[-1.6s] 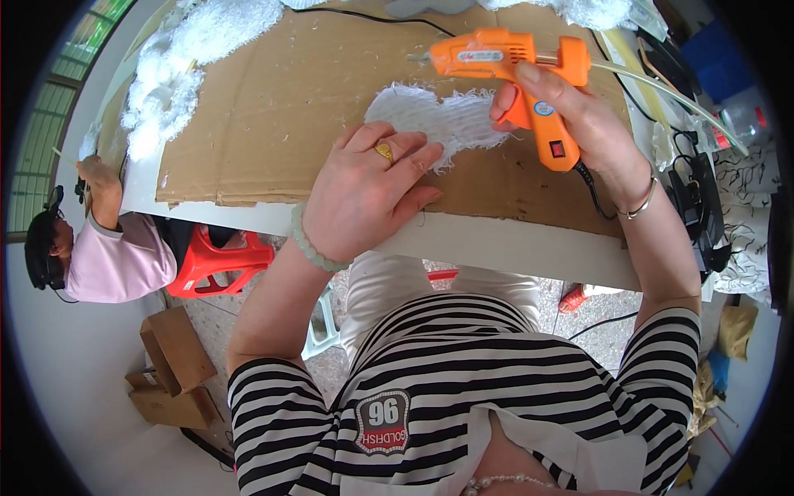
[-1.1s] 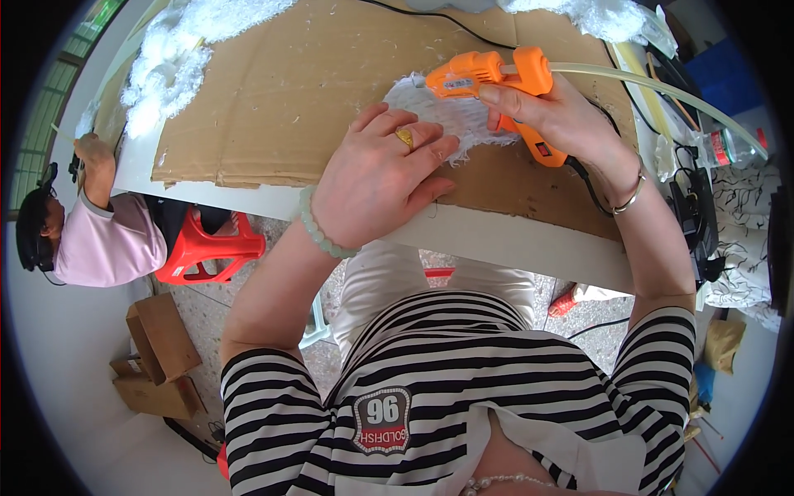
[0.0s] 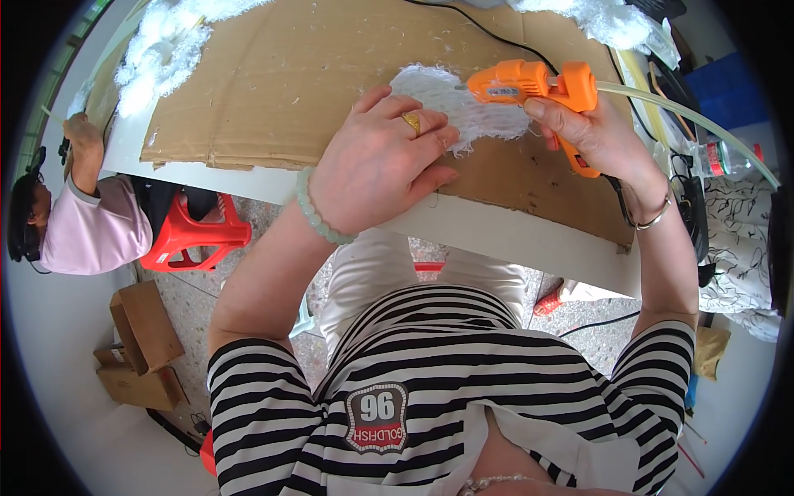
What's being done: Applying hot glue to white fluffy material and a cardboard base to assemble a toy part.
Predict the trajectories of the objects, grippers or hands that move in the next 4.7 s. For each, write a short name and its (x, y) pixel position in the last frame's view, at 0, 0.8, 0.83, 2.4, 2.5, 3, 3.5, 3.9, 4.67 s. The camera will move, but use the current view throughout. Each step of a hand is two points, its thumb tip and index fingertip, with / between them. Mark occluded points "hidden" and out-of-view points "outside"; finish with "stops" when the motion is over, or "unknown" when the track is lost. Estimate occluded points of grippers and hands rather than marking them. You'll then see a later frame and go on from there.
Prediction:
orange hot glue gun: (540, 89) (547, 95) (547, 96) (570, 98) (585, 98) (581, 105) (578, 106) (565, 97) (561, 96)
right hand: (529, 106)/(532, 113) (532, 114)/(543, 121) (535, 115)/(545, 121) (558, 114)/(561, 118) (574, 113)/(573, 119) (568, 120)/(569, 130) (563, 121)/(574, 138) (552, 113)/(559, 125) (545, 117)/(547, 118)

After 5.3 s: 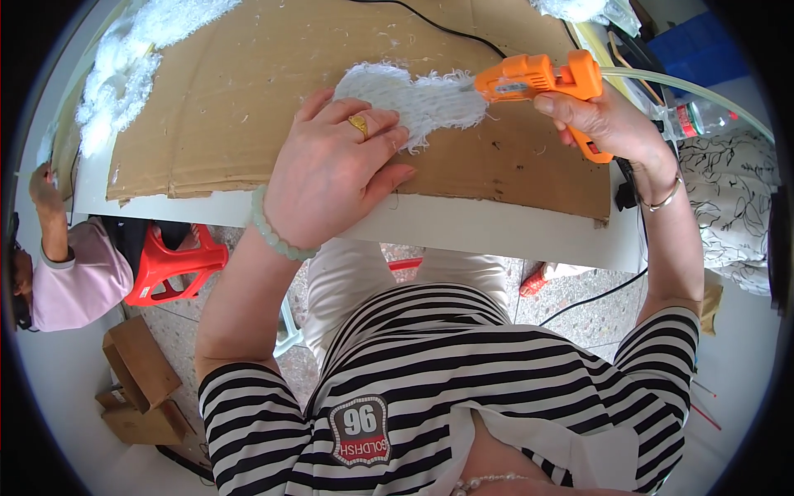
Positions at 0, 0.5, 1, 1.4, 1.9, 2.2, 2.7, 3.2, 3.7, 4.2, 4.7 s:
orange hot glue gun: (547, 79) (552, 79) (537, 77) (525, 76) (550, 65) (518, 57) (517, 62) (508, 60) (511, 60) (547, 55) (536, 59)
white fluffy fabric piece: (408, 100) (408, 100) (408, 100) (408, 100) (408, 100) (408, 100) (408, 100) (408, 100) (416, 107) (447, 103) (440, 109)
right hand: (536, 100)/(538, 103) (537, 101)/(543, 103) (523, 100)/(524, 99) (510, 100)/(512, 101) (556, 56)/(533, 103) (522, 44)/(466, 72) (513, 52)/(469, 79) (500, 50)/(459, 72) (504, 49)/(462, 69) (543, 44)/(500, 47) (525, 47)/(492, 51)

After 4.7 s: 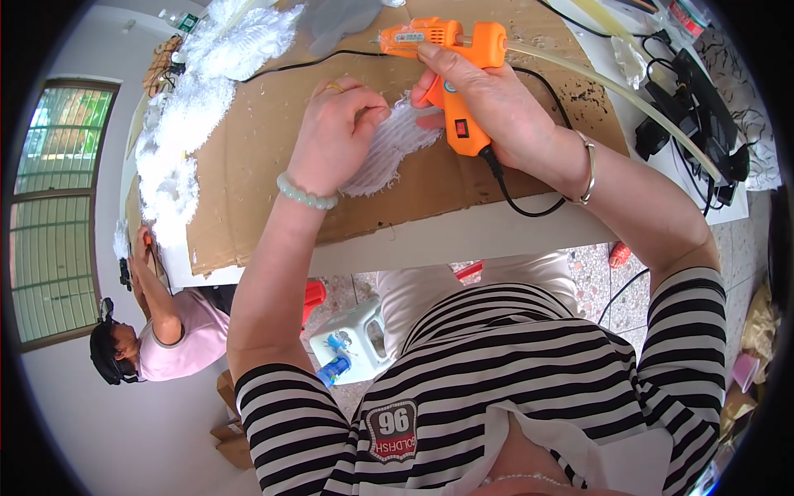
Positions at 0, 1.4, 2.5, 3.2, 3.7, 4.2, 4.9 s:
orange hot glue gun: (452, 47) (473, 3) (399, 93) (384, 113) (380, 113) (380, 124) (384, 106)
white fluffy fabric piece: (395, 139) (415, 119) (368, 159) (376, 155) stops
left hand: (380, 113)/(381, 109) (414, 143)/(408, 121) (303, 194)/(295, 180) (326, 148)/(329, 149) stops
right hand: (425, 47)/(413, 63) outside (393, 105)/(399, 128) (373, 143)/(393, 140) (371, 143)/(388, 140) (369, 157)/(387, 147) (374, 136)/(403, 130)

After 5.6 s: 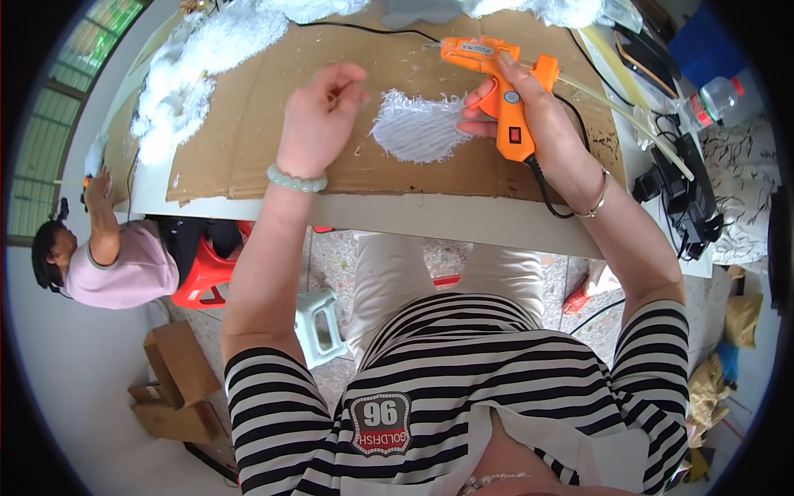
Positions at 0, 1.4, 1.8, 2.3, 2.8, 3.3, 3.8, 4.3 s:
orange hot glue gun: (510, 69) (464, 110) (454, 107) (457, 109) (458, 112) (456, 110) (495, 87) (516, 71)
left hand: (360, 92)/(363, 85) (367, 123)/(362, 121) (369, 121)/(365, 120) (369, 121)/(364, 120) (368, 119)/(364, 118) (367, 116)/(362, 116) (363, 114)/(363, 112) (380, 124)/(383, 118)
right hand: (504, 57)/(481, 94) (449, 120)/(441, 124) (436, 118)/(432, 120) (438, 121)/(442, 130) (436, 129)/(451, 139) (437, 127)/(451, 137) (475, 96)/(478, 119) (522, 64)/(478, 58)

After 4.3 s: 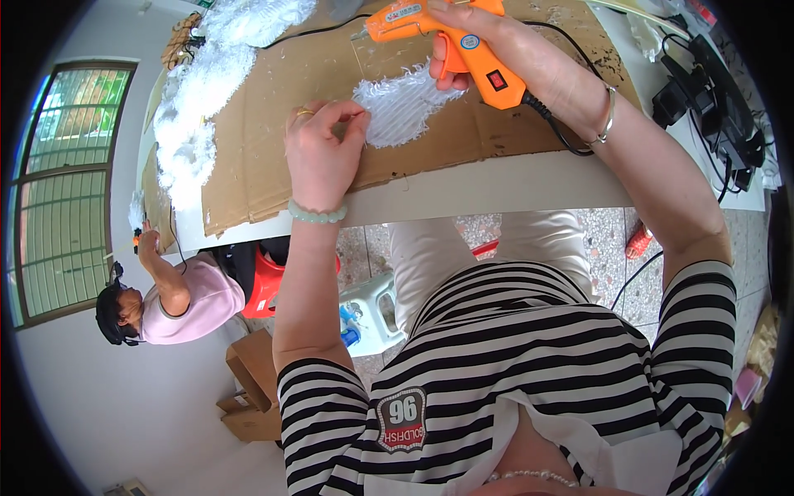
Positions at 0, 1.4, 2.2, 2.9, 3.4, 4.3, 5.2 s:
orange hot glue gun: (449, 17) (420, 86) (424, 86) (496, 25) (446, 24) (453, 22) (480, 3)
white fluffy fabric piece: (404, 102) (404, 102) (404, 102) (404, 102) (407, 88) (411, 77) (408, 80)
left hand: (358, 117)/(357, 111) (360, 144)/(355, 142) (356, 124)/(352, 124) (376, 153)/(380, 138) (381, 123)/(382, 121) (378, 98)/(379, 97) (360, 126)/(365, 100)
right hand: (447, 8)/(406, 22) (408, 114)/(430, 117) (408, 115)/(440, 118) outside/(440, 13) (427, 2)/(405, 11) (425, 5)/(413, 18) outside/(437, 8)

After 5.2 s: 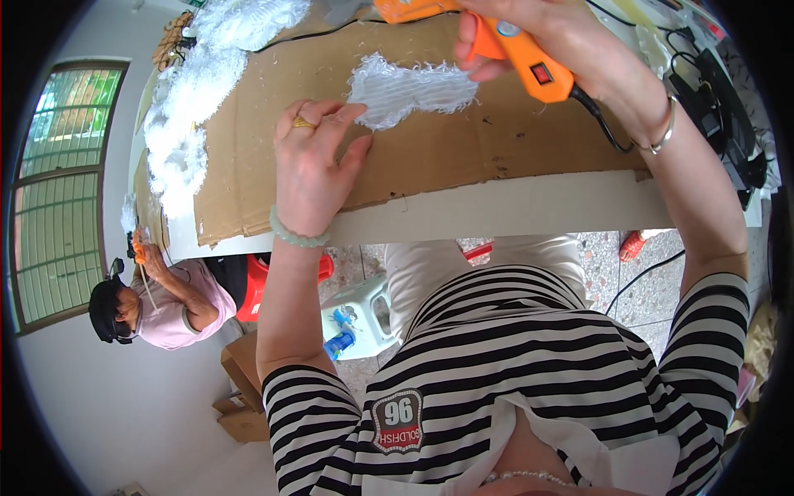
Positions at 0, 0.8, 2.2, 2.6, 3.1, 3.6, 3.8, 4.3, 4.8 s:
orange hot glue gun: (490, 15) (444, 20) (450, 96) (440, 110) (444, 117) (455, 100) (469, 58) (467, 25) (470, 28)
white fluffy fabric piece: (407, 91) (403, 78) (380, 133) (380, 133) (380, 133) (389, 125) (394, 125) (394, 122) (404, 109)
left hand: (356, 139)/(361, 113) (388, 103)/(401, 93) (356, 197)/(365, 182) (360, 198)/(368, 183) (358, 192)/(364, 179) (363, 164)/(372, 154) (361, 157)/(370, 145) (351, 187)/(349, 174) (375, 146)/(380, 132)
right hand: outside/(442, 17) (419, 11)/(415, 41) (435, 125)/(445, 123) (431, 148)/(441, 139) (438, 157)/(456, 149) (449, 132)/(458, 132) (463, 74)/(479, 93) (446, 4)/(436, 52) (447, 7)/(444, 54)

